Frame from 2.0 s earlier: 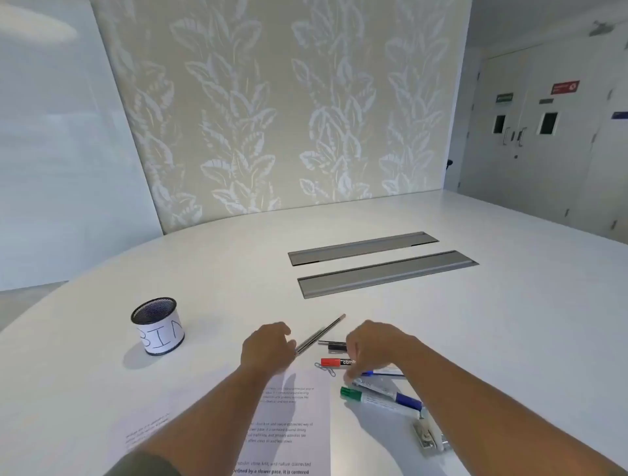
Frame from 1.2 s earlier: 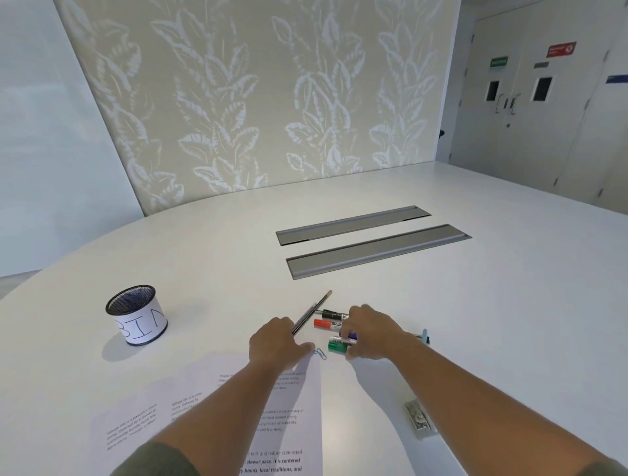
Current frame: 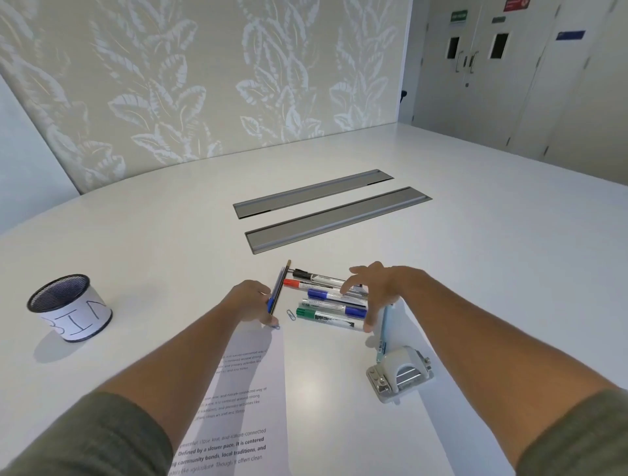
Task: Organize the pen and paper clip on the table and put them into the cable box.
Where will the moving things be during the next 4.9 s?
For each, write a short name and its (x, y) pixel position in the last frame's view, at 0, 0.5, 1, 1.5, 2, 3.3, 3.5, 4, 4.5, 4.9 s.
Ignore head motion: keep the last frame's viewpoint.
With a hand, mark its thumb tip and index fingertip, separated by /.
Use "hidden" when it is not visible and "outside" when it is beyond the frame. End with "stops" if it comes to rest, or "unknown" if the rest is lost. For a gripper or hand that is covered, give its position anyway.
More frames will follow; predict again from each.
bunch of pens and markers: (326, 297) (324, 298) (319, 294) (318, 291) (319, 276) (339, 249) (343, 247) (349, 243) stops
left hand: (278, 320)/(267, 297) (290, 310)/(270, 292) (295, 304)/(274, 289) (300, 313)/(284, 298) (309, 301)/(301, 294) (335, 264)/(334, 262) (343, 263)/(345, 258) (344, 263)/(348, 263) (344, 262)/(348, 261) (344, 267)/(343, 269)
right hand: (367, 331)/(341, 291) (368, 339)/(346, 288) (338, 324)/(344, 281) (334, 311)/(337, 278) (332, 292)/(339, 270) (350, 258)/(359, 248) (353, 254)/(360, 247) (356, 253)/(360, 247) (355, 249)/(365, 247) (354, 249)/(365, 243)

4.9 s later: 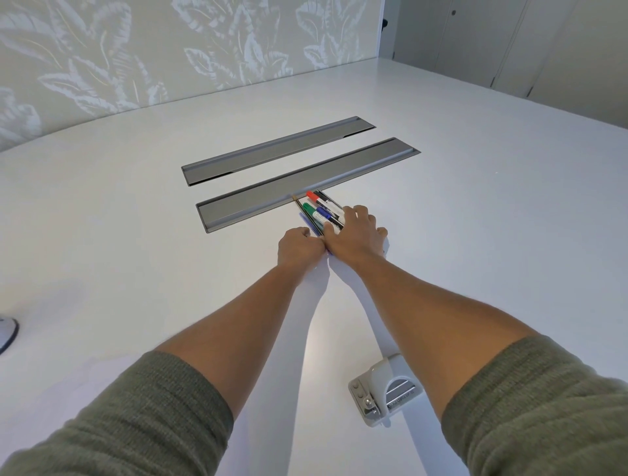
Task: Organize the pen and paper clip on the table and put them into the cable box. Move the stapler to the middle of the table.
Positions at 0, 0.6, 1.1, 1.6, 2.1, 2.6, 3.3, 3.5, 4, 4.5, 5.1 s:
grey metal hole punch (stapler): (386, 390) (386, 390) (394, 396) (364, 357) (268, 309) (175, 289) (145, 293) (141, 294) (96, 320) (90, 338) (90, 338)
printed paper sheet: (235, 447) (235, 447) (235, 447) (235, 447) (235, 447) (235, 447) (235, 447) (235, 447) (235, 447) (181, 454) (179, 419)
left hand: (319, 246)/(318, 248) (340, 262)/(339, 269) (391, 356)/(358, 368) (350, 333)/(343, 340) (262, 278)/(261, 288) (177, 269)/(178, 278) (147, 273)/(153, 284) (154, 267)/(155, 274) (125, 328)/(111, 324) (121, 420)/(112, 358) (66, 365)/(65, 373)
right hand: (330, 223)/(344, 213) (347, 225)/(355, 216) (362, 295)/(366, 299) (363, 317)/(364, 316) (283, 285)/(278, 281) (206, 277)/(198, 261) (179, 283)/(173, 266) (177, 279)/(174, 258) (171, 295)/(166, 296) (188, 370)/(190, 323) (181, 340)/(210, 295)

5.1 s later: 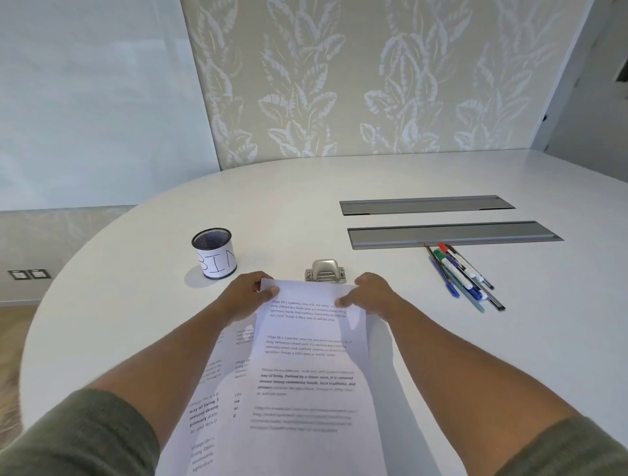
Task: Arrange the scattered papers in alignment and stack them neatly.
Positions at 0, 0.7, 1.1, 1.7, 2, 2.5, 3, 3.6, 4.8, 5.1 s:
printed paper sheet: (309, 363) (317, 350) (318, 349) (298, 345) (294, 343) (291, 339) (283, 337) (284, 329) (262, 249) (264, 258)
printed paper sheet: (238, 378) (245, 396) (246, 395) (232, 372) (225, 366) (225, 360) (214, 359) hidden hidden hidden
printed paper sheet: (204, 402) (204, 402) (204, 402) (204, 402) (204, 402) (204, 402) (183, 409) (193, 369) hidden hidden
left hand: (276, 290)/(272, 294) (254, 329)/(234, 302) (253, 341)/(236, 315) (239, 305)/(247, 304) (243, 301)/(252, 291) (202, 321)/(183, 318) (195, 357)/(181, 343) (207, 288)/(225, 286) (228, 219)/(224, 213) (245, 266)/(238, 258)
right hand: (336, 304)/(356, 287) (354, 300)/(350, 294) (355, 300)/(351, 294) (333, 295)/(333, 292) (324, 295)/(324, 281) (325, 294)/(320, 281) (318, 291)/(312, 279) (319, 281)/(319, 272) (303, 210)/(310, 202) (302, 255)/(305, 244)

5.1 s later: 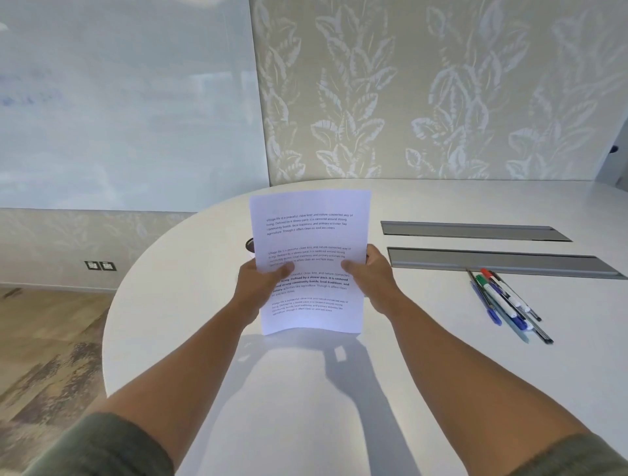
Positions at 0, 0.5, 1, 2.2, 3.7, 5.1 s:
printed paper sheet: (311, 263) (310, 266) (331, 244) (322, 254) (323, 271) (380, 251)
left hand: (293, 268)/(288, 261) (293, 291)/(288, 281) (287, 273)/(282, 271) (278, 262)/(276, 254) (281, 290)/(279, 288) (331, 264)/(325, 270)
right hand: (345, 264)/(349, 254) (346, 277)/(352, 266) (362, 266)/(363, 255) (390, 272)/(400, 270) (387, 301)/(397, 296) (411, 288)/(408, 270)

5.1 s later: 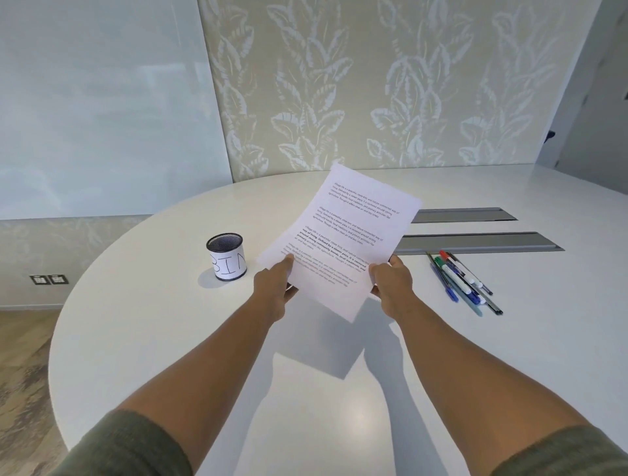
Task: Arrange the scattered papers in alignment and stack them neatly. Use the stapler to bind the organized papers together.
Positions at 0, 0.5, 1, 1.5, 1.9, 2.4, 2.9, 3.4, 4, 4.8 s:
grey metal hole punch (stapler): hidden hidden (331, 273) (337, 274) (334, 281) (318, 285) (308, 278) (302, 283) (302, 286) (297, 311)
printed paper sheet: (341, 240) (371, 257) (394, 278) (396, 285) (396, 284) (383, 285) (364, 287) (359, 290) (355, 294) (344, 324)
left hand: (294, 257)/(289, 263) (316, 264)/(318, 271) (320, 280)/(324, 276) (326, 273)/(331, 258) (324, 271)/(326, 281) (308, 276)/(307, 278) (303, 268)/(301, 267) (294, 280)/(292, 281) (294, 284)/(295, 284) (290, 307)/(289, 307)
right hand: (374, 274)/(369, 257) (412, 283)/(402, 272) (438, 298)/(426, 284) (440, 303)/(428, 289) (438, 304)/(426, 289) (427, 304)/(419, 296) (408, 299)/(398, 292) (403, 300)/(393, 293) (400, 301)/(388, 295) (390, 316)/(386, 313)

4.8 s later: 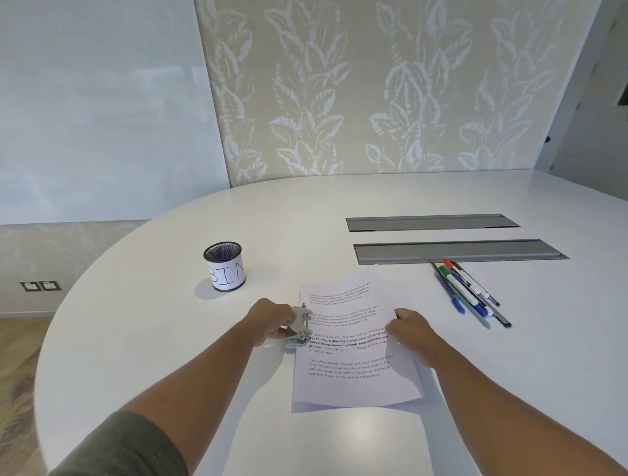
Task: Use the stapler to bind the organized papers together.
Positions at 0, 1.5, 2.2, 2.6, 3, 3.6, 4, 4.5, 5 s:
left hand: (291, 321)/(290, 320) (298, 314)/(289, 327) (298, 326)/(287, 328) (298, 324)/(285, 330) (299, 324)/(279, 326) (296, 322)/(280, 326) (299, 319)/(285, 325) (299, 314)/(285, 325) (272, 325)/(272, 336)
right hand: (396, 330)/(392, 327) (366, 331)/(368, 324) (367, 332)/(366, 324) (366, 333)/(367, 323) (366, 333)/(367, 324) (366, 333)/(368, 321) (366, 334)/(368, 324) (366, 334)/(367, 325) (369, 327)/(375, 315)

